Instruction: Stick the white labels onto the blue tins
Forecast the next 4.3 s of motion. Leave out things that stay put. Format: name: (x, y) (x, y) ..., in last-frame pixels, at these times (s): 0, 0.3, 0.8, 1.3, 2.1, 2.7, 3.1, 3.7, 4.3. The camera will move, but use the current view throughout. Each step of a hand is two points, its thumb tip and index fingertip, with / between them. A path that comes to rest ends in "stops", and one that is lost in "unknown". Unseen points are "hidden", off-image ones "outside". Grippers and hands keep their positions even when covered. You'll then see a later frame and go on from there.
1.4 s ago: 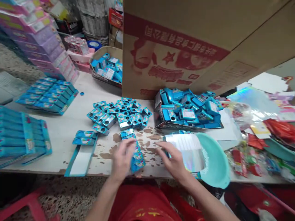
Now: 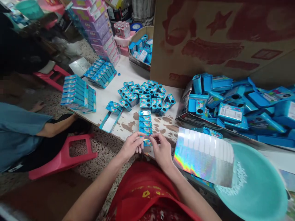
small shiny label: (147, 138) (143, 144) (145, 143) stops
small shiny label: hidden hidden hidden hidden hidden (149, 142) (141, 135) stops
left hand: (146, 138)/(146, 138) (139, 143)/(139, 143) (141, 141)/(140, 141) (143, 134)/(143, 133) (180, 129)/(178, 132) (149, 141)/(148, 143) (135, 134)/(136, 134) (138, 135)/(139, 135) (140, 134)/(139, 133)
right hand: (152, 138)/(151, 140) (147, 141)/(147, 143) (149, 140)/(152, 143) (158, 153)/(158, 148) (183, 136)/(183, 138) (154, 141)/(154, 143) (151, 133)/(152, 135) (146, 134)/(145, 137) (148, 135)/(147, 137)

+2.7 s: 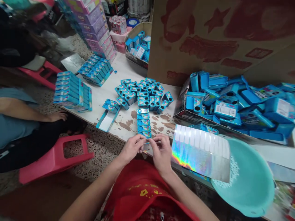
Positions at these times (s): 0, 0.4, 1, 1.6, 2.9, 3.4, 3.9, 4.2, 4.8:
holographic label sheet: (201, 153) (201, 153) (201, 153) (201, 153) (194, 149) (204, 154) (215, 177) (170, 198) (173, 198)
small shiny label: (148, 140) (140, 133) (140, 135) (142, 134) stops
left hand: (148, 139)/(147, 141) (133, 132)/(134, 132) (136, 133)/(138, 133) (138, 132)/(137, 131) (182, 141)/(174, 140) (187, 145)/(181, 136) outside/(276, 196) outside (154, 182)/(151, 181)
right hand: (153, 138)/(153, 140) (149, 130)/(150, 133) (144, 132)/(144, 135) (146, 133)/(145, 135) (227, 156)/(228, 154) (250, 169)/(246, 170) outside outside (228, 204)/(218, 197)

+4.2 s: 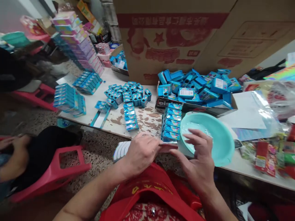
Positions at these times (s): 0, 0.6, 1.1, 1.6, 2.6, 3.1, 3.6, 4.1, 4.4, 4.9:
holographic label sheet: (145, 149) (152, 157) (167, 131) (162, 131) (168, 126) (168, 126) (168, 126) (168, 126) (168, 126) (165, 124)
small shiny label: hidden hidden hidden hidden (172, 107) (126, 120) (129, 121) (128, 120) hidden hidden
left hand: (164, 146)/(164, 147) (131, 137)/(130, 141) (178, 102)/(177, 99) (181, 103)/(180, 107) (168, 105)/(169, 107) (121, 116)/(122, 116) (125, 120)/(124, 119) (120, 113)/(121, 114) (137, 92)/(138, 95) (180, 108)/(177, 105)
right hand: (173, 146)/(176, 143) (175, 135)/(175, 140) (189, 101)/(187, 108) (185, 109)/(184, 104) (173, 103)/(175, 105) (128, 115)/(128, 117) (131, 117)/(132, 117) (134, 116)/(132, 114) (132, 115)/(132, 115) (183, 113)/(189, 106)

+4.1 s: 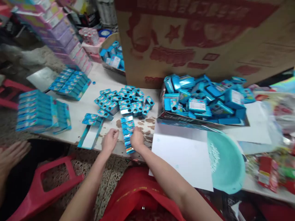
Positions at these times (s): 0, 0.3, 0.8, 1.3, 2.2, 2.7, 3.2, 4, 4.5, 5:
holographic label sheet: (181, 153) (181, 153) (175, 147) (180, 149) (179, 149) (179, 149) (184, 152) (184, 152) (180, 151) (176, 148)
small shiny label: hidden hidden hidden hidden hidden (222, 137) (136, 135) (128, 131) hidden hidden
left hand: (119, 131)/(120, 132) (145, 113)/(145, 115) (195, 129)/(190, 122) (192, 122)/(192, 123) (194, 123)/(193, 123) (199, 122)/(198, 120) (137, 137)/(138, 136) (123, 136)/(123, 134) (191, 120)/(187, 119) (192, 123)/(190, 121)
right hand: (136, 133)/(134, 130) (141, 150)/(140, 150) (197, 133)/(204, 125) (200, 127)/(197, 121) (201, 133)/(201, 129) (228, 137)/(229, 139) (142, 135)/(143, 138) (134, 130)/(134, 127) (215, 127)/(214, 123) (197, 126)/(193, 121)

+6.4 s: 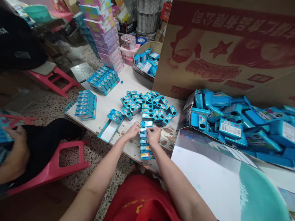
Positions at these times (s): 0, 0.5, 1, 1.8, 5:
holographic label sheet: (210, 175) (210, 175) (204, 173) (212, 178) (165, 159)
small shiny label: (144, 129) (148, 129) (170, 132) (170, 132) hidden
right hand: (148, 128)/(150, 129) (153, 130)/(155, 126) (216, 148)/(223, 140) (258, 158)/(255, 159) (94, 142)/(95, 130)

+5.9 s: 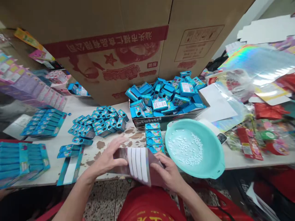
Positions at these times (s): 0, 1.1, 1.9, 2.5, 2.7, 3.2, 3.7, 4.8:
holographic label sheet: (137, 165) (125, 196) (103, 197) (111, 196) (114, 187) (115, 172) (113, 170) (110, 174)
display tray of blue tins: (154, 139) (147, 148) (144, 144) stops
left hand: (124, 161)/(126, 144) (145, 155)/(143, 152) (125, 166)/(125, 166) (112, 183)/(112, 184) (105, 174)/(103, 177) (118, 165)/(120, 162) (122, 163)/(122, 166) (125, 172)/(128, 173)

